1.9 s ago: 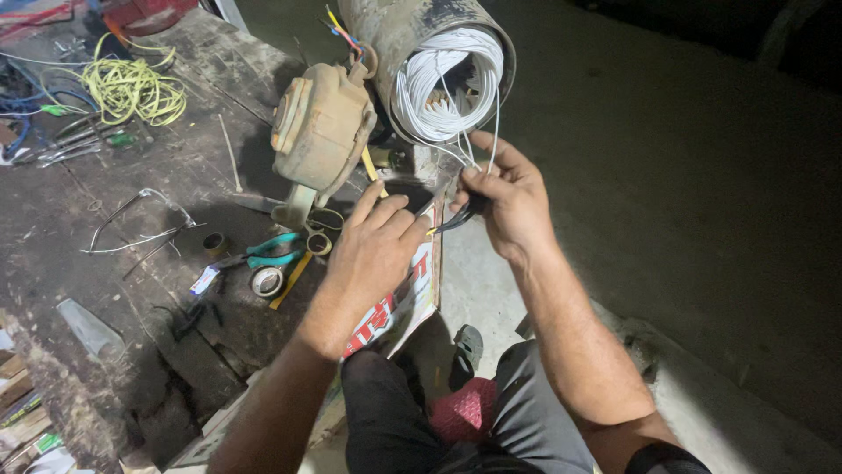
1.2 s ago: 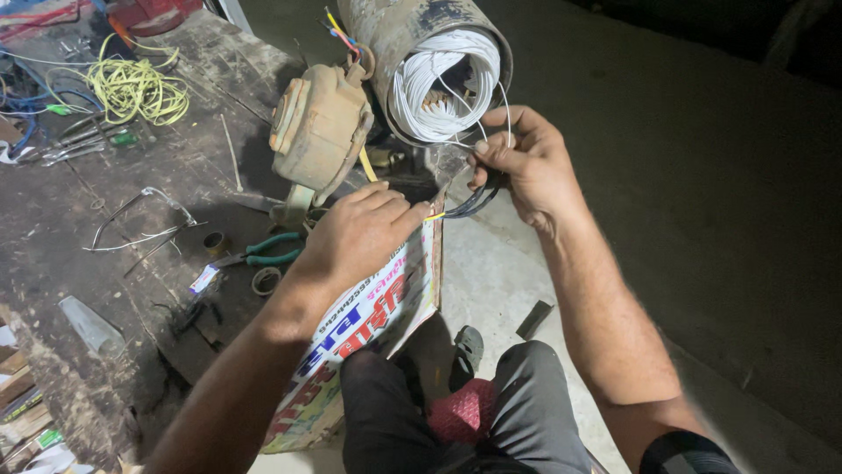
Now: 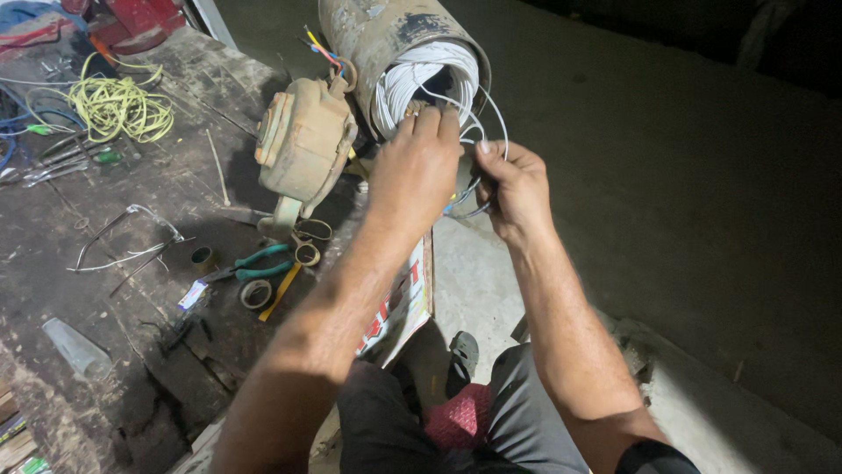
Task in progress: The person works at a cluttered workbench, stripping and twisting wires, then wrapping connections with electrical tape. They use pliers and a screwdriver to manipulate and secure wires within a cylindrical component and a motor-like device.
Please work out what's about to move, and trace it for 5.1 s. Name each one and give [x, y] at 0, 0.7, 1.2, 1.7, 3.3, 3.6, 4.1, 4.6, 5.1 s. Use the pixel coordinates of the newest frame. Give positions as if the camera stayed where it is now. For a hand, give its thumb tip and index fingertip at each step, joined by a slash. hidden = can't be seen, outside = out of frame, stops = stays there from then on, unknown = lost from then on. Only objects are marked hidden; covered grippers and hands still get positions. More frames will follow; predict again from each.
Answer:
tangled yellow-green wire bundle: [121, 108] [121, 108] [121, 108] [121, 108] [38, 44] [96, 94] [80, 115] [150, 185] [123, 316]
green-handled screwdriver: [101, 158] [101, 158] [101, 158] [101, 158] hidden [29, 77] [29, 139] [101, 239] [131, 286]
multicolored motor lead wires: [460, 199] [464, 198] [401, 223] stops
left hand: [456, 148]/[448, 127] [468, 123]/[450, 115] [156, 168]/[160, 172] [93, 183]/[89, 184] [38, 32]/[29, 23] [60, 74]/[54, 64] [38, 125]/[34, 118] [137, 231]/[131, 223] [205, 283]/[187, 257]
right hand: [482, 143]/[481, 160] [480, 154]/[472, 145] [365, 295]/[372, 295] [268, 347]/[255, 305] [258, 289]/[264, 258] [267, 280]/[277, 249] [271, 292]/[273, 257] [251, 348]/[242, 303] [313, 326]/[309, 287]

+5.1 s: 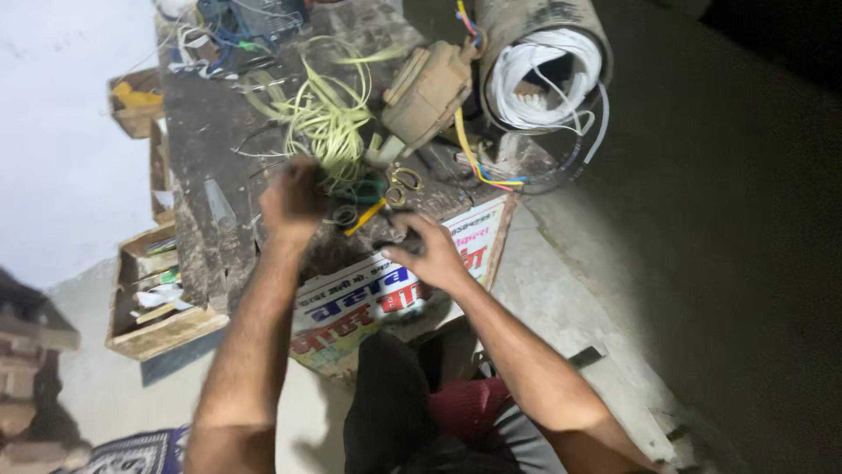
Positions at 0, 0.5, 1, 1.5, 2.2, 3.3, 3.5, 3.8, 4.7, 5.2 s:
black electrical tape roll: [345, 216] [345, 216] [345, 216] [345, 216] [345, 216] [348, 212] [392, 221] [433, 227] [472, 240] [485, 216]
green-handled screwdriver: [284, 162] [289, 204] [422, 242] [494, 264] [431, 182] [426, 186] [426, 186] [426, 186] [426, 186] hidden
left hand: [321, 189]/[316, 165] [312, 201]/[293, 190] [433, 254]/[437, 235] [453, 257]/[448, 232] [403, 233]/[398, 225] [361, 227]/[359, 219] [397, 245]/[397, 234] [426, 243]/[420, 228] [461, 246]/[458, 233] [452, 180]/[467, 157]
right hand: [389, 253]/[396, 221] [488, 293]/[492, 287] [476, 287]/[475, 271] [483, 269]/[482, 256] [434, 199]/[442, 167] [407, 248]/[408, 248] [423, 241]/[422, 229] [448, 233]/[447, 220] [481, 236]/[468, 230] [492, 212]/[481, 211]

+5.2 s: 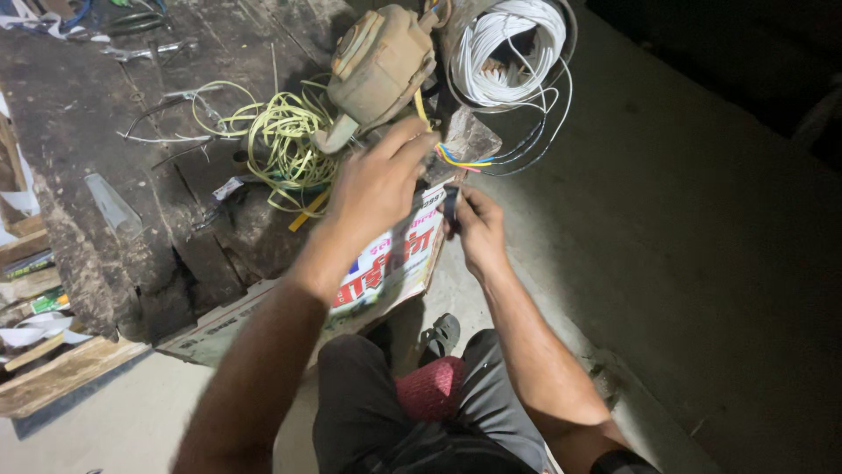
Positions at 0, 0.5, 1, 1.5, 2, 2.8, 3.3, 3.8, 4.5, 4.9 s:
black electrical tape roll: [450, 204] [450, 143] [448, 142] [434, 172] [454, 137] [452, 138] [452, 183] [443, 170] [457, 137] [456, 132]
left hand: [415, 169]/[433, 141] [429, 148]/[444, 114] [431, 151]/[439, 138] [430, 152]/[441, 137] [422, 153]/[427, 144] [431, 147]/[457, 102] [424, 162]/[442, 141] [428, 160]/[439, 148] [436, 163]/[447, 109] [430, 162]/[456, 101]
right hand: [455, 198]/[444, 197] [453, 142]/[450, 132] [447, 150]/[448, 130] [440, 181]/[429, 172] [443, 199]/[430, 168] [453, 136]/[456, 122] [450, 187]/[430, 183] [459, 172]/[463, 155] [461, 146]/[466, 120] [455, 132]/[451, 123]

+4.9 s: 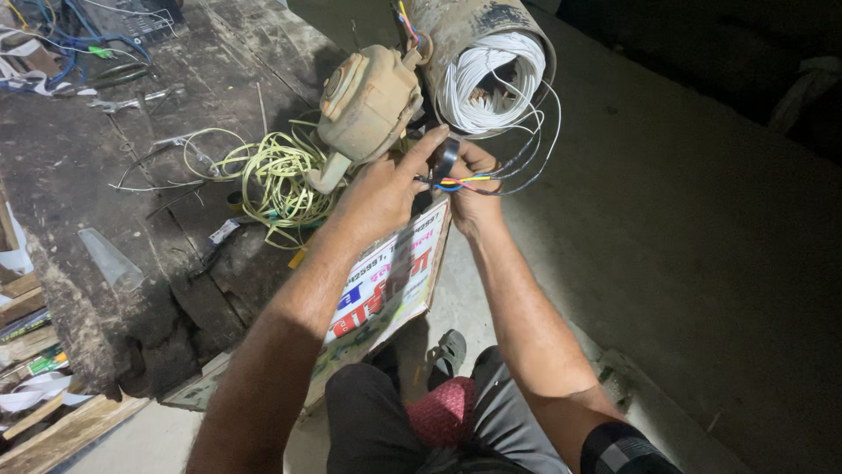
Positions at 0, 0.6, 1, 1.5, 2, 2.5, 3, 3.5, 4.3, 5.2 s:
black electrical tape roll: [445, 158] [440, 206] [451, 173] [439, 173] [460, 214] [445, 158] [450, 171] [446, 169] [462, 221] [452, 170]
left hand: [421, 187]/[441, 127] [421, 190]/[440, 172] [429, 194]/[422, 190] [432, 191]/[423, 186] [431, 189]/[440, 175] [426, 197]/[426, 194] [443, 201]/[436, 189] [443, 198]/[438, 192] [435, 202]/[439, 174] [447, 201]/[437, 197]
right hand: [442, 154]/[438, 146] [446, 207]/[425, 220] [439, 199]/[435, 185] [443, 180]/[441, 159] [462, 199]/[450, 198] [446, 178]/[460, 165] [486, 186]/[473, 169] [473, 184]/[480, 177] [458, 247]/[465, 231] [465, 168]/[472, 160]

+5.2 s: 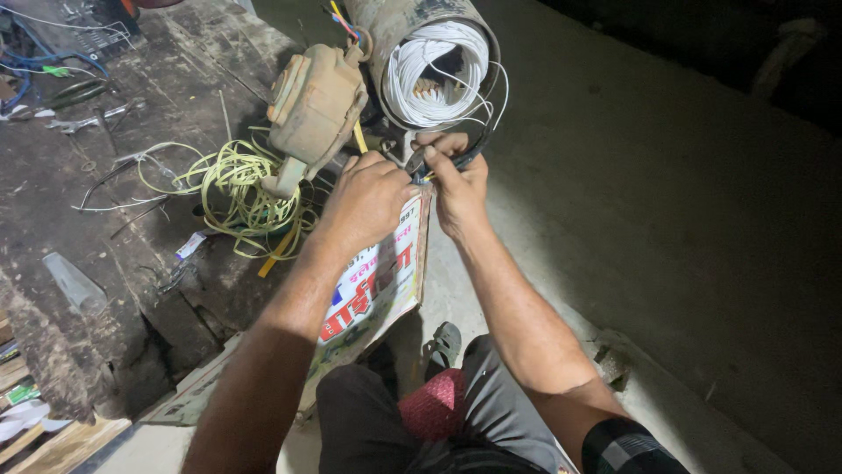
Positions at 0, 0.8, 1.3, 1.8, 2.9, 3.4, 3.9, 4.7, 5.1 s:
black electrical tape roll: [417, 161] [435, 184] [427, 162] [446, 202] [450, 198] [450, 189] [447, 196] [458, 210] [458, 293]
multicolored motor lead wires: [435, 175] [454, 179] [460, 170] [452, 185] [454, 181] [466, 173] [466, 173] [453, 184] [455, 184]
left hand: [412, 193]/[403, 189] [412, 193]/[418, 185] [425, 195]/[418, 192] [428, 196]/[426, 190] [442, 195]/[432, 190] [426, 196]/[425, 192] [433, 192]/[430, 188] [436, 187]/[441, 184] [437, 186]/[446, 174]
right hand: [430, 157]/[437, 149] [456, 201]/[444, 202] [437, 161]/[443, 152] [458, 189]/[443, 186] [459, 182]/[441, 179] [469, 198]/[454, 198] [453, 174]/[438, 174] [462, 195]/[447, 205] [450, 285]/[439, 282]

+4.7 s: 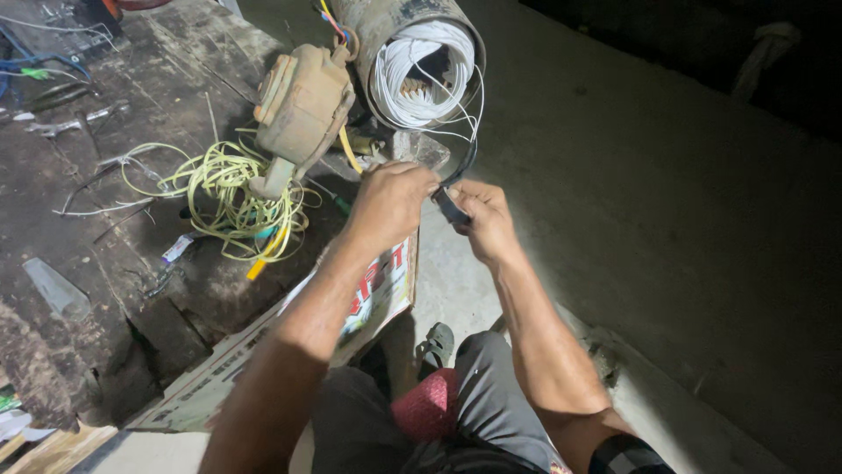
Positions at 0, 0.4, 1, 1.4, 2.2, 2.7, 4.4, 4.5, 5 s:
black electrical tape roll: [451, 208] [451, 291] [373, 225] [335, 193] [321, 200] stops
multicolored motor lead wires: [446, 182] [448, 181] [447, 184] [420, 182] [422, 178] [402, 188] [376, 155] [390, 167] [392, 147]
left hand: [429, 184]/[434, 182] [429, 184]/[439, 172] [436, 197]/[436, 175] [364, 234]/[362, 221] [406, 177]/[412, 170] [353, 138]/[347, 146] unknown
right hand: [455, 193]/[440, 203] [443, 283]/[433, 280] [383, 196]/[375, 181] [340, 187]/[349, 167] [426, 191]/[434, 174] [413, 195]/[415, 180] [379, 168]/[381, 154] [394, 174]/[398, 166] [406, 160]/[411, 152]

